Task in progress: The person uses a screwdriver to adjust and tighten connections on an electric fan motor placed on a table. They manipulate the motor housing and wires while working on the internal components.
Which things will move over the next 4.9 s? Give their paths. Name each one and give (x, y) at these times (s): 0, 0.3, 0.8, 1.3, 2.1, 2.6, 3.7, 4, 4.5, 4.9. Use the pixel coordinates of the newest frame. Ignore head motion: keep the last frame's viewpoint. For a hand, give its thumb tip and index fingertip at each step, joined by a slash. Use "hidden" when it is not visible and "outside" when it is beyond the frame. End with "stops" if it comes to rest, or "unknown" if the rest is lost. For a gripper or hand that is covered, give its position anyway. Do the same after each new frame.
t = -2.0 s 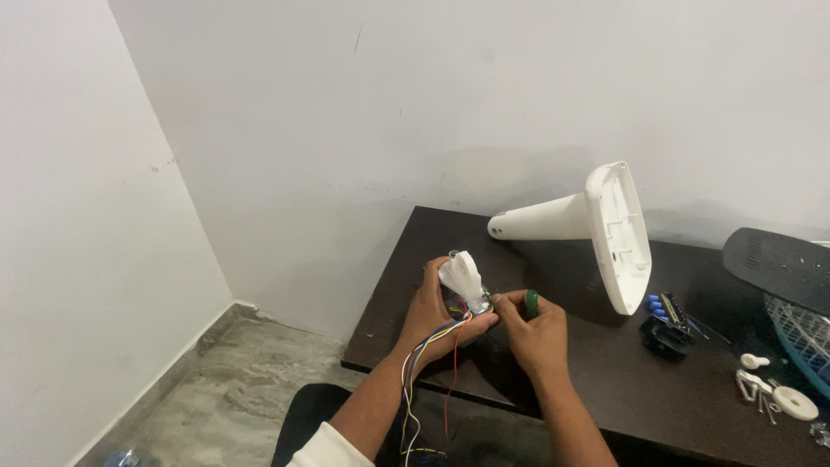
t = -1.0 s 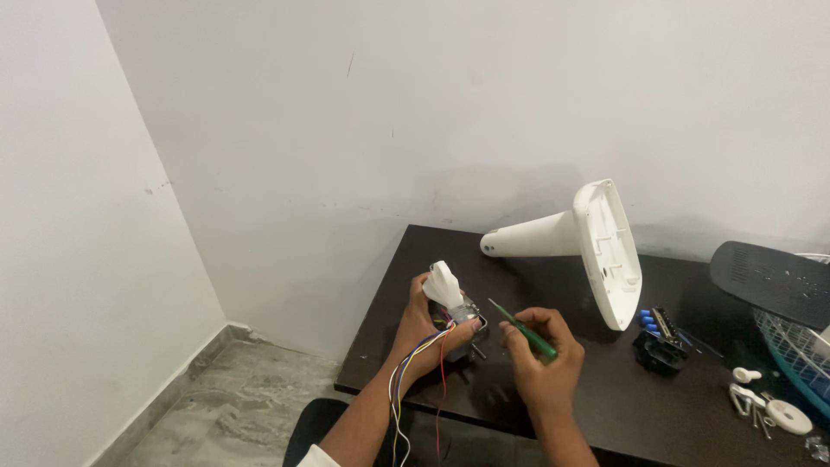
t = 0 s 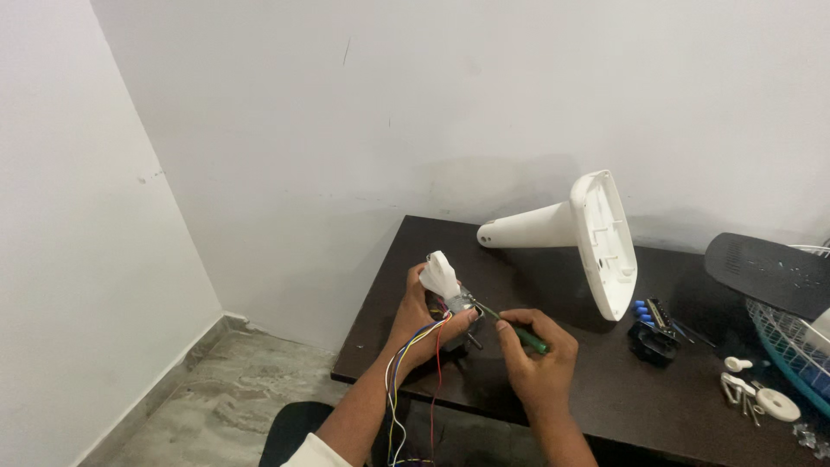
green-handled screwdriver: (514, 330) (522, 328) (533, 346) (509, 339) (523, 334) (521, 334) stops

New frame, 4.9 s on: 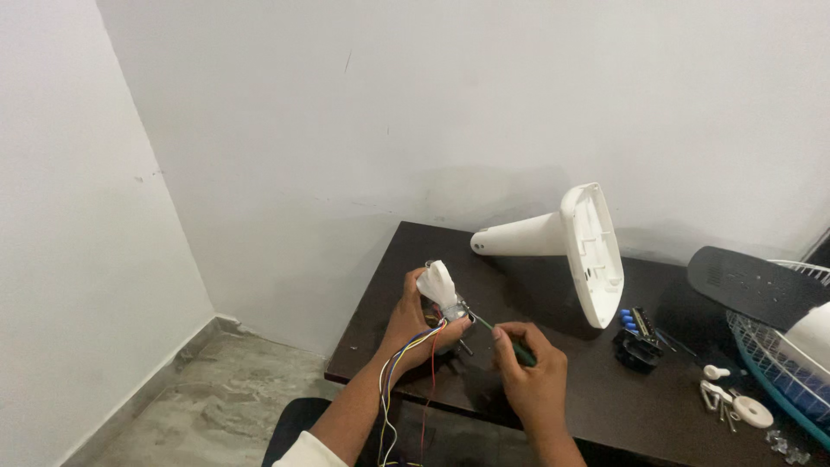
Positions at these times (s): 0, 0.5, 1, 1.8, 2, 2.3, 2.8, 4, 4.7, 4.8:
right hand: (496, 331)/(496, 333) (504, 331)/(498, 328) (494, 339)/(496, 332) (513, 325)/(505, 329) (501, 334)/(500, 341) (502, 335)/(502, 339) (502, 334)/(500, 338) (491, 351)/(490, 341) (492, 356)/(487, 338) (508, 346)/(504, 328)

